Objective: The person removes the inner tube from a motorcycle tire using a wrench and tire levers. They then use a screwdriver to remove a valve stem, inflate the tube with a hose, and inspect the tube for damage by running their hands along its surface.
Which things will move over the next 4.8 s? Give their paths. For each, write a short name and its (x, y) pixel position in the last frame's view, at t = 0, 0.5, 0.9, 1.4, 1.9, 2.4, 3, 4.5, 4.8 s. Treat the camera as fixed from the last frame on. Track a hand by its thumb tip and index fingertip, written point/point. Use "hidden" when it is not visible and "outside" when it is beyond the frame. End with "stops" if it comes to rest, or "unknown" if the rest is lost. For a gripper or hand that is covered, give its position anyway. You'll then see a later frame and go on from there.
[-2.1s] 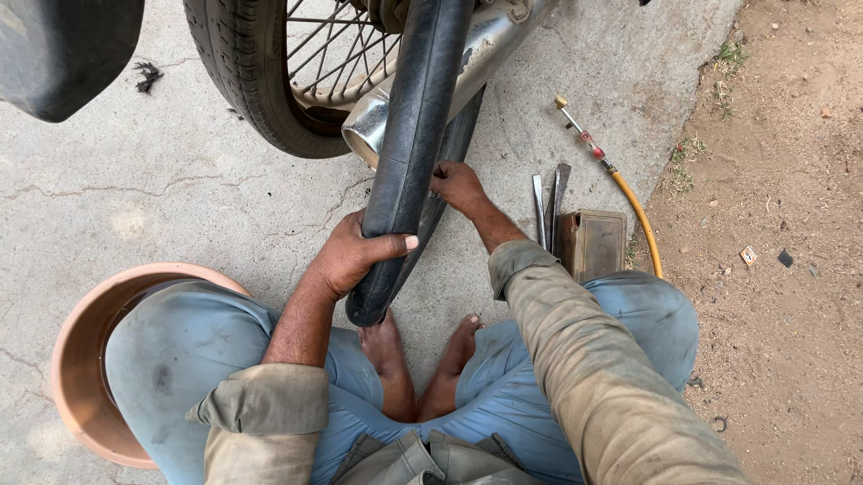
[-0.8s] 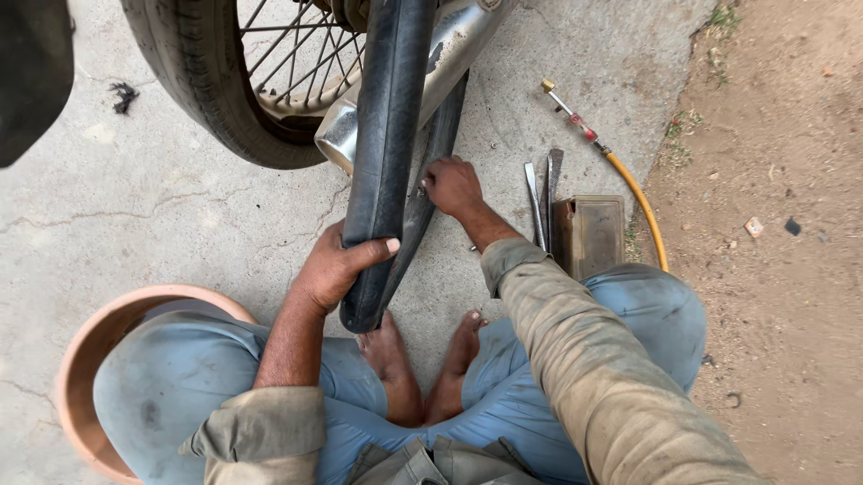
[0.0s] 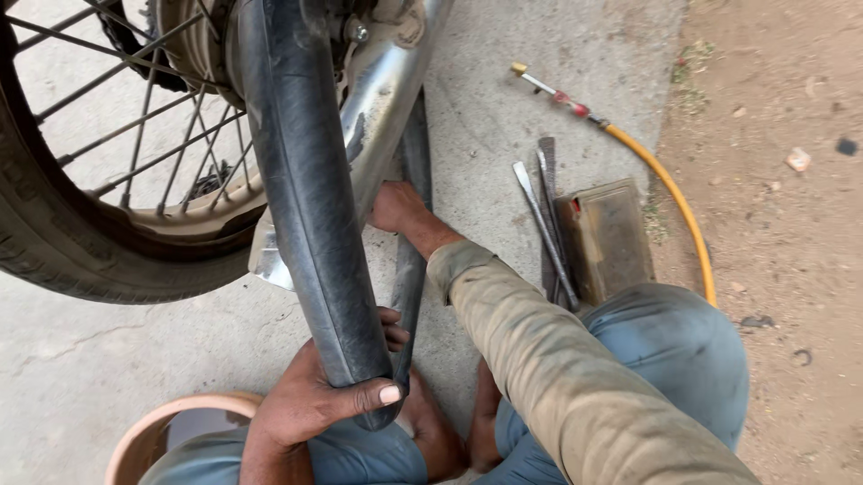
black rubber inner tube: (313, 216) (311, 255) (338, 242) (326, 289) (435, 326) (385, 309) (393, 310) (417, 378) (406, 322)
left hand: (394, 388)/(388, 317) (352, 346)/(323, 289) (378, 366)/(338, 295) (386, 367)/(352, 330) (233, 439)/(278, 368) (206, 392)/(187, 345) (341, 348)/(361, 332) (233, 343)/(288, 318) (281, 337)/(324, 309)
right hand: (367, 207)/(370, 193) (480, 197)/(485, 202) (280, 24)/(306, 54) (230, 380)/(259, 333) (493, 284)/(447, 284) (417, 94)/(390, 116) (204, 263)/(227, 238) (429, 428)/(390, 392) (422, 381)/(394, 338)

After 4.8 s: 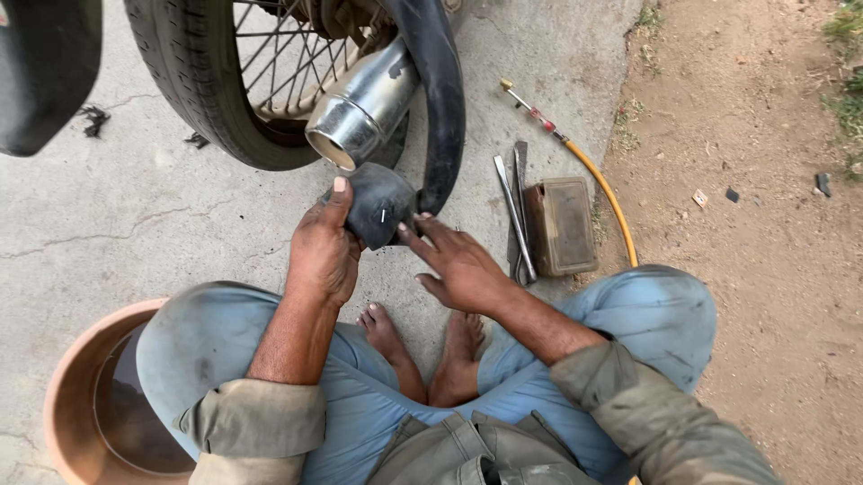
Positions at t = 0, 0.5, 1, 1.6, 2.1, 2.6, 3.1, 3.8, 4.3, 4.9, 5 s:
black rubber inner tube: (434, 195) (442, 181) (444, 180) (438, 195) (441, 199) (445, 185) (431, 191) (445, 197) (417, 211) (423, 231) (428, 229)
long flat metal file: (518, 202) (518, 202) (518, 202) (518, 202) (518, 202) (527, 182) (521, 187) (519, 190) (622, 161) (607, 183) (566, 170)
silver tire lever with looped end: (515, 218) (515, 218) (515, 218) (515, 218) (516, 202) (479, 211) stops
left hand: (340, 181)/(365, 183) (343, 181)/(368, 185) (349, 178)/(375, 186) (374, 210)/(372, 190) (377, 221)/(375, 192) (377, 217)/(378, 186) (369, 220)/(367, 191) (374, 224)/(368, 187) (346, 178)/(335, 150) (369, 252)/(351, 203) (387, 269)/(369, 218)
right hand: (420, 278)/(409, 230) (386, 222)/(396, 222) (402, 216)/(410, 220) (505, 162)/(505, 165) (525, 226)/(532, 228) (517, 236)/(533, 234) (508, 247)/(526, 247) (496, 198)/(497, 207) (545, 178)/(539, 165) (517, 200)/(497, 200) (488, 217)/(471, 211)

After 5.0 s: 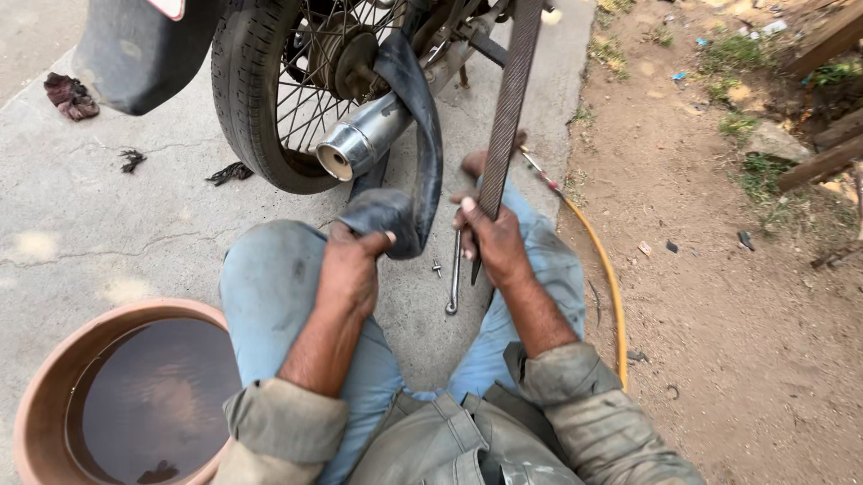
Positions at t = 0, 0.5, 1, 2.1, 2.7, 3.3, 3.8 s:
black rubber inner tube: (423, 209) (435, 194) (435, 191) (422, 195) (422, 186) (413, 182) (415, 180)
long flat metal file: (510, 108) (459, 84) (475, 85) (320, 71) (310, 88) (261, 104) (242, 91)
left hand: (390, 238)/(377, 201) (414, 245)/(411, 217) (420, 235)/(420, 215) (369, 245)/(361, 222) (388, 244)/(384, 227) stops
right hand: (469, 200)/(456, 201) (421, 208)/(424, 216) (428, 194)/(430, 204) (450, 281)/(447, 301) (426, 255)/(428, 281) (416, 245)/(420, 273) (430, 262)/(428, 287)

